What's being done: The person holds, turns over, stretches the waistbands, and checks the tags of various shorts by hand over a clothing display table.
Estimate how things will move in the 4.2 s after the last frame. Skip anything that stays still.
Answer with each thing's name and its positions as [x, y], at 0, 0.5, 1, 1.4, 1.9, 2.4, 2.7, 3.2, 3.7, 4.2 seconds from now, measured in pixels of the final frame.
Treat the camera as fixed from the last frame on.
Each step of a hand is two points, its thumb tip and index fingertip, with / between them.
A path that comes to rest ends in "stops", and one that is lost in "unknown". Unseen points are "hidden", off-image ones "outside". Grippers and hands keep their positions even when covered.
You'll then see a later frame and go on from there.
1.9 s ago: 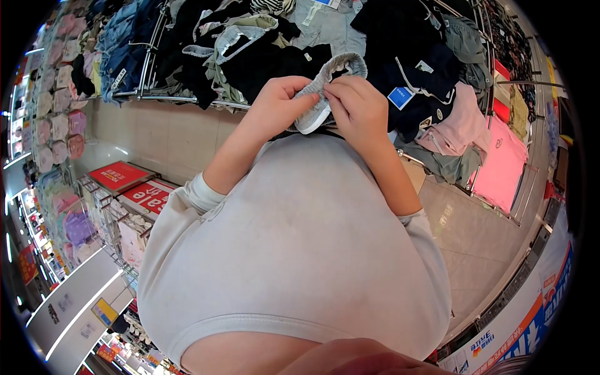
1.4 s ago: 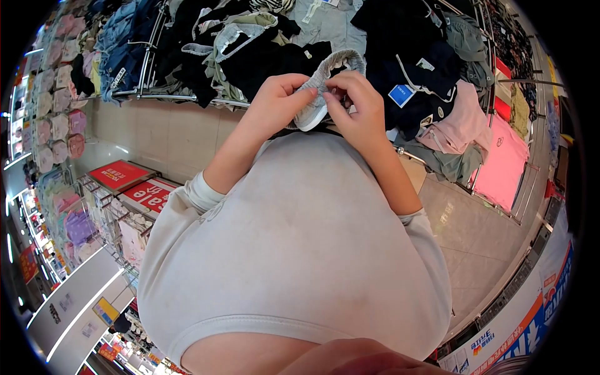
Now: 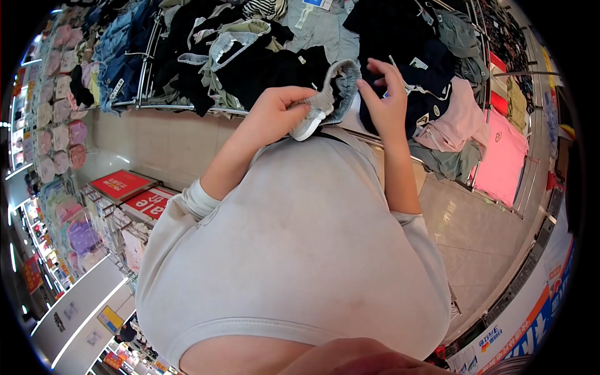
black shorts with grey waistband: [326, 98] [328, 91] [316, 83] [295, 90] [290, 85] [292, 85] [291, 85] [298, 92] [303, 99] [303, 100]
left hand: [309, 105]/[318, 97] [284, 90]/[290, 85] [265, 85]/[266, 83] [268, 82]/[261, 80] [274, 85]/[266, 83] [275, 87]/[269, 83] [274, 87]/[269, 82] [279, 89]/[278, 81] [305, 106]/[313, 84] [294, 97]/[301, 80]
right hand: [361, 80]/[371, 65] [372, 95]/[369, 79] [374, 101]/[376, 80] [325, 123]/[329, 103] [297, 113]/[304, 109] [302, 112]/[307, 106] [307, 115]/[310, 111] [320, 110]/[320, 107] [320, 101]/[319, 100] [331, 99]/[330, 99]

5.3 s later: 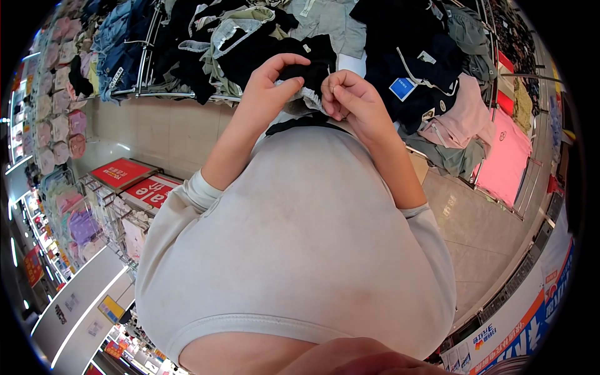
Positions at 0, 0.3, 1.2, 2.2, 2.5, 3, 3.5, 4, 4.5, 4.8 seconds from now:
left hand: [301, 82]/[308, 65] [305, 83]/[313, 66] [314, 87]/[323, 71] [310, 86]/[315, 74] [295, 76]/[294, 65] [301, 78]/[301, 67] [298, 78]/[299, 68] [303, 80]/[303, 70] [305, 84]/[314, 63] [319, 100]/[329, 66]
right hand: [335, 86]/[331, 92] [335, 78]/[328, 83] [339, 96]/[337, 86] [321, 93]/[320, 95] [328, 95]/[325, 96] [320, 100]/[322, 91] [327, 97]/[328, 96] [322, 101]/[324, 96] [329, 89]/[330, 91] [328, 89]/[332, 92]

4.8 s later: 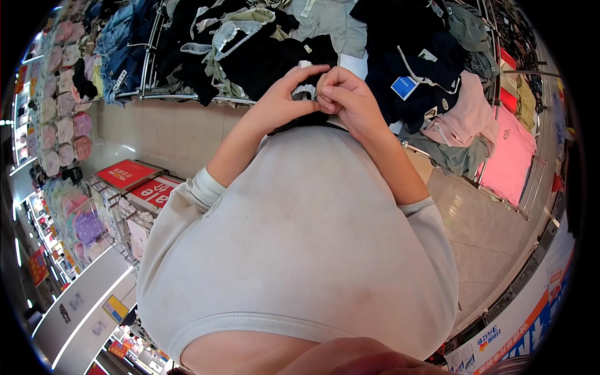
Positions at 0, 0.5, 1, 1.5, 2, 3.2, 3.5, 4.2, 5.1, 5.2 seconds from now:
black shorts with grey waistband: [307, 94] [314, 92] [312, 96] [315, 99] [296, 96] [240, 51] [232, 48] [221, 52] [224, 55] [221, 59]
left hand: [317, 100]/[326, 66] [312, 101]/[309, 100] [298, 86]/[293, 96] [296, 83]/[299, 78] [268, 72]/[277, 68] [186, 53]/[188, 31] [176, 50]/[170, 28] [160, 43]/[149, 33] [169, 40]/[177, 37] [171, 40]/[181, 37]
right hand: [325, 89]/[329, 91] [322, 97]/[327, 98] [326, 102]/[330, 102] [357, 74]/[363, 63] [312, 96]/[311, 81] [248, 41]/[251, 33] [270, 52]/[260, 34] [288, 46]/[283, 29] [241, 15]/[240, 7] [224, 21]/[229, 23]

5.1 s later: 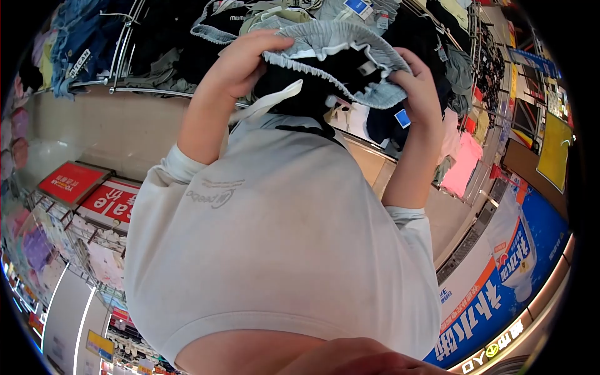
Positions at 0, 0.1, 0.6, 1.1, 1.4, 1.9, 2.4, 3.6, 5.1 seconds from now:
black shorts with grey waistband: [319, 80] [313, 83] [311, 87] [297, 93] [302, 88] [297, 55] stops
grey drawstring shorts: [352, 13] [352, 13] [352, 13] [352, 13] [352, 13] [352, 13] [353, 21] [387, 83] [343, 121]
left hand: [286, 39]/[296, 41] [286, 40]/[300, 44] [270, 36]/[304, 38] [274, 56]/[286, 55] [293, 56]/[294, 55] [306, 27]/outside [325, 70]/[327, 48] [360, 80]/[375, 60] [339, 142]/[344, 129]
right hand: [389, 69]/[382, 53] [375, 66]/[362, 60] [378, 71]/[360, 62] [330, 82]/[324, 86] [337, 71]/[331, 74] [361, 38]/[362, 32] [385, 17]/[393, 12] [409, 125]/[412, 113] [362, 145]/[353, 120]

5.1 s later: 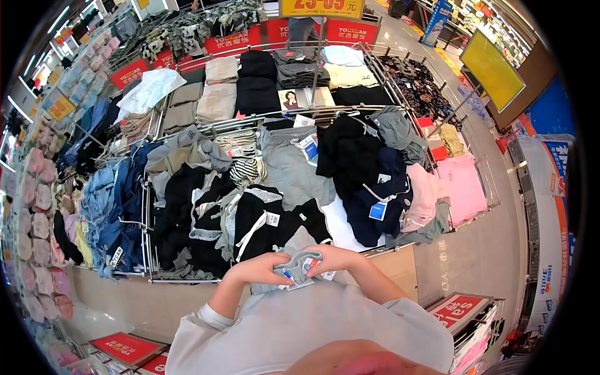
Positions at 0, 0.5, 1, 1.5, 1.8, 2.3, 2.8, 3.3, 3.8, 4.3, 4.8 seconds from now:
grey drawstring shorts: [300, 264] [310, 264] [337, 254] [343, 255] [350, 254] [344, 246] [346, 260] [327, 241] [318, 238] [292, 241] [291, 242]
left hand: [289, 284]/[293, 273] [311, 274]/[314, 267] [352, 256]/[357, 248] [371, 263]/[369, 251] [379, 256]/[378, 246] [367, 239]/[370, 237] [361, 252]/[364, 251] [316, 278]/[313, 261] [275, 271]/[280, 255] [231, 247]/[238, 236] [231, 249]/[239, 238]
right hand: [310, 277]/[299, 263] [324, 258]/[318, 253] [364, 237]/[354, 231] [377, 243]/[369, 241] [381, 239]/[374, 240] [379, 232]/[368, 231] [368, 257]/[353, 250] [340, 228]/[331, 226] [358, 214]/[349, 213] [328, 234]/[319, 231] [323, 235]/[315, 233]

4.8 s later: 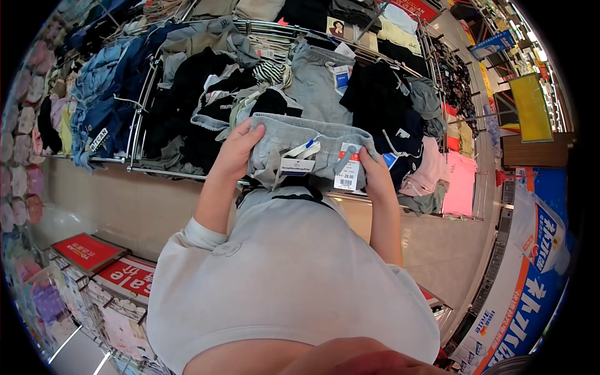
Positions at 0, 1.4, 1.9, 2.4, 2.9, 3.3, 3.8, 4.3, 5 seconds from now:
grey drawstring shorts: [307, 152] [344, 151] [352, 155] [357, 163] [357, 175] [355, 177] [362, 183] [367, 189] [365, 178]
left hand: [262, 126]/[273, 119] [306, 113]/[317, 114] [314, 121]/[323, 122] [322, 127]/[331, 126] [323, 138]/[334, 139] [319, 146]/[331, 145] [327, 156]/[338, 152] [341, 163]/[349, 158] [339, 149]/[346, 145]
right hand: [361, 148]/[351, 144] [394, 145]/[379, 143] [398, 143]/[382, 143] [402, 151]/[386, 150] [402, 163]/[387, 161] [399, 164]/[384, 163] [405, 169]/[390, 166] [406, 172]/[391, 168] [403, 164]/[387, 163]

